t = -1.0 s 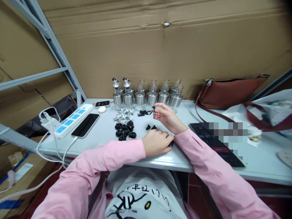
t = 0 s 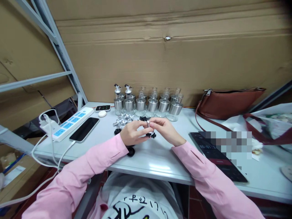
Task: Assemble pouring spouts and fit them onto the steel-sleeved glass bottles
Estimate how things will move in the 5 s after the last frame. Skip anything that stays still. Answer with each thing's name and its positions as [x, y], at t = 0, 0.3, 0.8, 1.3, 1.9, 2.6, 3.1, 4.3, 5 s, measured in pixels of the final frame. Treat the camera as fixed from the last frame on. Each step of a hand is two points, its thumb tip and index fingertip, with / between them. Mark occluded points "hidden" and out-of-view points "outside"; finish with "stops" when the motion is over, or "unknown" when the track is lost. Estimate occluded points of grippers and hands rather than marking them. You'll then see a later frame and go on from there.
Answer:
left hand: [150, 136]/[152, 130] [150, 138]/[153, 128] [150, 134]/[152, 126] [150, 135]/[153, 127] [149, 132]/[152, 125] [150, 134]/[152, 125] [150, 137]/[152, 128] [147, 134]/[152, 131] [144, 130]/[148, 126]
right hand: [148, 124]/[148, 127] [151, 120]/[150, 121] [158, 118]/[157, 116] [157, 120]/[156, 118] [156, 120]/[155, 118] [155, 120]/[153, 119] [152, 121]/[155, 127] [151, 122]/[148, 122] [151, 124]/[153, 125]

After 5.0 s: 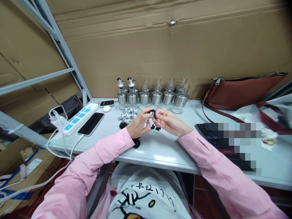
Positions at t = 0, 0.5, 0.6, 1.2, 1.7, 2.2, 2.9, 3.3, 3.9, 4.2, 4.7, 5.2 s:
silver spout with black stopper: [151, 116] [148, 120] [148, 120] [146, 118] [143, 119] [143, 120] [143, 121] stops
black spout lever: [154, 113] [149, 118] [148, 118] [149, 114] [149, 115] [148, 116] [147, 119] [147, 119] [147, 119] stops
left hand: [148, 122]/[153, 118] [149, 121]/[154, 116] [149, 121]/[154, 116] [149, 116]/[147, 112] [144, 107]/[145, 110] [146, 109]/[148, 114] [147, 112]/[145, 117] [146, 114]/[144, 114] [145, 111]/[144, 113] [146, 112]/[144, 114] stops
right hand: [155, 116]/[158, 117] [152, 115]/[153, 120] [152, 116]/[154, 118] [151, 116]/[152, 115] [151, 118]/[152, 116] [150, 119]/[152, 118] [148, 121]/[152, 120] [149, 121]/[152, 120] [149, 123]/[153, 121] [150, 124]/[152, 122] [150, 122]/[147, 129] [150, 121]/[148, 128]

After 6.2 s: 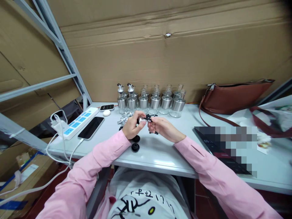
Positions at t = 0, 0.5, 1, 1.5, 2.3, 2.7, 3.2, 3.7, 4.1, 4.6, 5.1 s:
silver spout with black stopper: [145, 119] [152, 119] [159, 114] [167, 105] [167, 114] [172, 109] [165, 111] [155, 112] stops
black spout lever: [148, 118] [152, 115] [162, 108] [173, 101] hidden hidden [170, 105] [159, 105] [156, 104] stops
steel-sleeved glass bottle: [143, 103] [143, 103] [143, 101] [145, 98] [153, 135] [150, 139] [151, 142] [152, 141] [152, 139] [153, 139] [154, 142]
left hand: [146, 121]/[145, 117] [147, 116]/[146, 110] [145, 97]/[145, 92] [143, 86]/[142, 87] [158, 121]/[155, 119] [160, 129]/[155, 118] [161, 129]/[159, 106] [160, 126]/[155, 106] [159, 125]/[153, 108] [158, 124]/[151, 112] [159, 125]/[152, 115]
right hand: [152, 118]/[151, 125] [154, 114]/[156, 118] [162, 107]/[162, 114] [173, 103]/[171, 107] [170, 105]/[175, 106] [176, 104]/[178, 104] [168, 108]/[171, 106] [156, 119]/[154, 109] [155, 119]/[153, 108] [155, 118]/[152, 111] [156, 118]/[152, 114]

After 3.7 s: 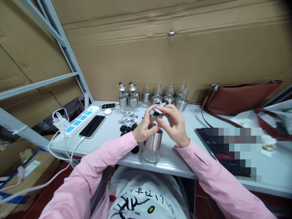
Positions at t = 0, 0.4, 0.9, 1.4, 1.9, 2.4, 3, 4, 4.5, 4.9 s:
silver spout with black stopper: [157, 111] [156, 111] [156, 111] [156, 113] [149, 80] [146, 87] stops
black spout lever: [161, 105] [158, 104] [157, 103] [156, 105] [149, 70] [146, 81] stops
steel-sleeved glass bottle: [153, 141] [154, 139] [154, 139] [155, 142] [150, 105] [145, 101] stops
left hand: [162, 126]/[157, 106] [161, 125]/[155, 108] [159, 124]/[153, 112] [160, 125]/[153, 115] [155, 91]/[145, 80] [149, 94]/[146, 84] [149, 96]/[147, 85] [132, 122]/[136, 123] [132, 121]/[134, 121] [133, 115]/[134, 115]
right hand: [158, 118]/[156, 108] [157, 119]/[155, 108] [157, 118]/[153, 111] [158, 118]/[154, 114] [180, 105]/[175, 96] [174, 107]/[169, 101] [173, 108]/[167, 103] [173, 107]/[164, 108] [172, 107]/[164, 108] [166, 108]/[163, 108]

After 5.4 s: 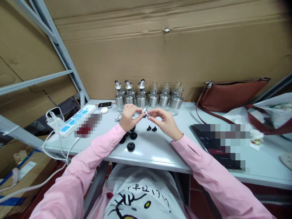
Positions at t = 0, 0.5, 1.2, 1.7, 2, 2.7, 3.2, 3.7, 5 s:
silver spout body: [145, 112] [146, 111] [151, 118] [149, 120] stops
black tablet: [216, 147] [216, 147] [216, 147] [216, 147] [210, 146] [196, 133] stops
left hand: [145, 113]/[142, 113] [143, 116]/[143, 113] [148, 125]/[152, 119] [146, 125]/[148, 121] [147, 125]/[149, 121] [145, 124]/[149, 119] stops
right hand: [147, 118]/[148, 115] [152, 113]/[150, 113] [153, 113]/[151, 111] [158, 116]/[157, 109] [200, 142]/[212, 127] [162, 120]/[161, 114] [155, 123]/[149, 127] [157, 123]/[149, 126] [155, 121]/[153, 119]

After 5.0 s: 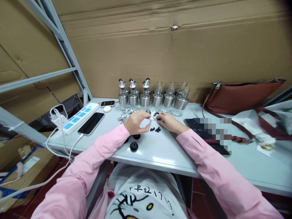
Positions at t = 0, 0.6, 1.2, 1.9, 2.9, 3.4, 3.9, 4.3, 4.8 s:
silver spout body: [152, 119] [152, 118] [153, 118] [153, 119] [155, 120] [155, 120] [158, 113] stops
small black plastic piece: [157, 119] [163, 123] [158, 113] [157, 115] [159, 116] [159, 115] hidden hidden hidden
left hand: [148, 124]/[151, 118] [149, 124]/[152, 119] [148, 125]/[152, 119] [148, 126]/[152, 120] [150, 127]/[154, 122] [150, 126]/[154, 121] [136, 120]/[138, 120] [134, 126]/[135, 128] [136, 126]/[135, 127]
right hand: [158, 121]/[156, 119] [164, 124]/[162, 124] [158, 114]/[154, 111] [157, 115]/[152, 112] [159, 115]/[155, 116] [157, 117]/[154, 117] [160, 109]/[157, 112] stops

